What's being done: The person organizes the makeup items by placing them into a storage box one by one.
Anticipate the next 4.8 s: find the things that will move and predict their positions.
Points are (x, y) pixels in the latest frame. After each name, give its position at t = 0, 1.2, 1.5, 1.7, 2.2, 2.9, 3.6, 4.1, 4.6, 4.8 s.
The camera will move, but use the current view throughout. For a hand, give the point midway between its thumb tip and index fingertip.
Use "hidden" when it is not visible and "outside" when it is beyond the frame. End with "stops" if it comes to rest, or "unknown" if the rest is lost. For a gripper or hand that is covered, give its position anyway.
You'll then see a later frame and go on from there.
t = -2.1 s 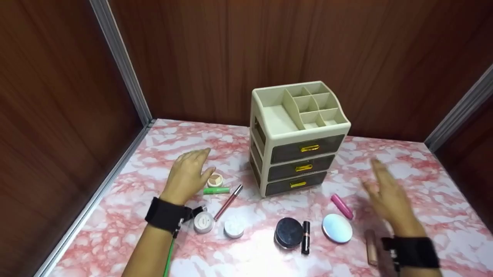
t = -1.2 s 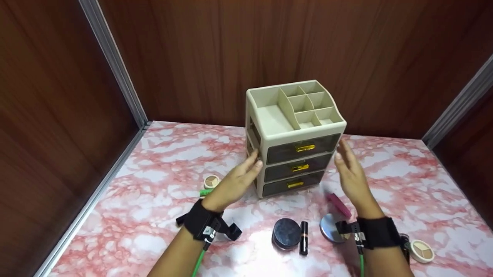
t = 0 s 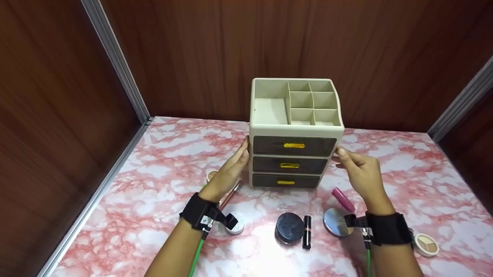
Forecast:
translucent drawer with gold handle: (294, 145) (295, 146) (294, 146) (294, 146) (294, 146) (295, 150) (296, 159) (297, 165) (297, 171) (297, 173)
left hand: (250, 141) (248, 142) (249, 148) (250, 152) (251, 152) stops
right hand: (342, 146) (346, 142) (329, 147) (314, 149) (310, 148) (306, 155) (306, 177) (310, 188) (314, 205) (313, 209)

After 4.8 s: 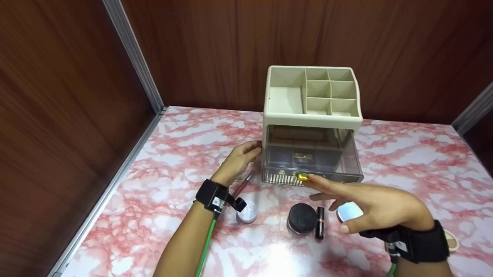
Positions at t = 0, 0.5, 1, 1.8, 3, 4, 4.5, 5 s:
round silver mirrored compact: (351, 213) (351, 213) (351, 213) (351, 213) (352, 213) (369, 180) (383, 157) (359, 142)
right hand: (328, 200) (336, 204) (395, 184) (358, 207) (357, 213) (363, 181) (378, 149) (353, 140)

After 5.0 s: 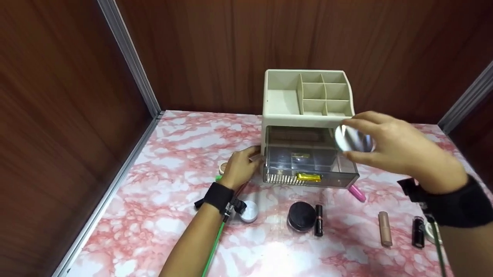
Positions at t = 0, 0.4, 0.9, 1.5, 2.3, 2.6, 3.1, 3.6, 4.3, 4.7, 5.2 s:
round silver mirrored compact: (354, 139) (332, 149) (320, 154) (319, 161) (322, 160) (325, 168) stops
round black-lidded powder jar: (302, 216) (302, 216) (302, 216) (302, 216) (302, 216) (302, 216) (302, 216) (300, 217) (300, 218) (302, 224) (302, 232)
black lipstick with copper band: (319, 220) (319, 220) (319, 220) (319, 220) (319, 220) (319, 220) (319, 220) hidden hidden hidden (344, 209)
right hand: (348, 138) (328, 148) (320, 155) (319, 162) (316, 159) (314, 172) (304, 235) (297, 216) (298, 218) (301, 224) (298, 234)

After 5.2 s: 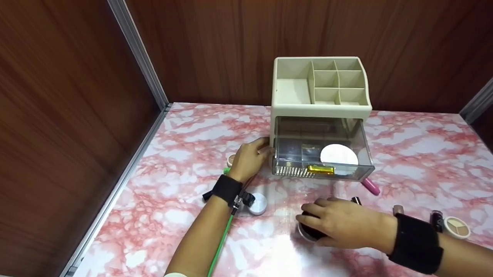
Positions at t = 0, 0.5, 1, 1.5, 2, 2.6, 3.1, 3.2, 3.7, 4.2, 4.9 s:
round black-lidded powder jar: (313, 225) (303, 218) (290, 180) (292, 152) (297, 136) (293, 144) (290, 146) (290, 147) (290, 150) (290, 153) (291, 156)
black lipstick with copper band: (357, 203) (372, 209) (387, 216) stops
right hand: (309, 228) (298, 220) (286, 182) (287, 149) (290, 132) (286, 140) (285, 142) (286, 143) (283, 145) (287, 143) (296, 149)

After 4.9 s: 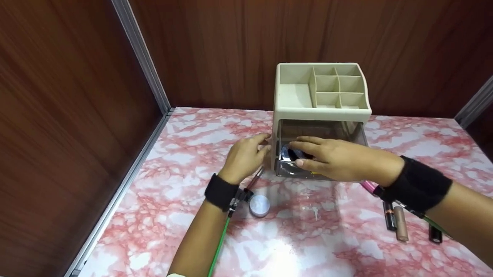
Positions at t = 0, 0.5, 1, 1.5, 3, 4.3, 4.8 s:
translucent drawer with gold handle: (323, 158) (323, 158) (323, 158) (323, 158) (323, 151) (321, 138) (319, 135)
left hand: (275, 140) (269, 151) (274, 159) (271, 172) (281, 166) (284, 144) (285, 141)
right hand: (300, 150) (335, 161) (405, 157) (383, 172) (368, 172) (361, 149) (359, 146)

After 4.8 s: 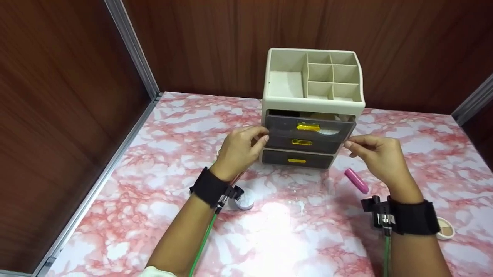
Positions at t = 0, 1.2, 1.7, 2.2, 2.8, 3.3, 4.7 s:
translucent drawer with gold handle: (302, 143) (302, 143) (302, 143) (302, 143) (302, 143) (302, 146) (306, 171)
right hand: (350, 141) (345, 136) (339, 139) (311, 144) (312, 142) (312, 145) (316, 186)

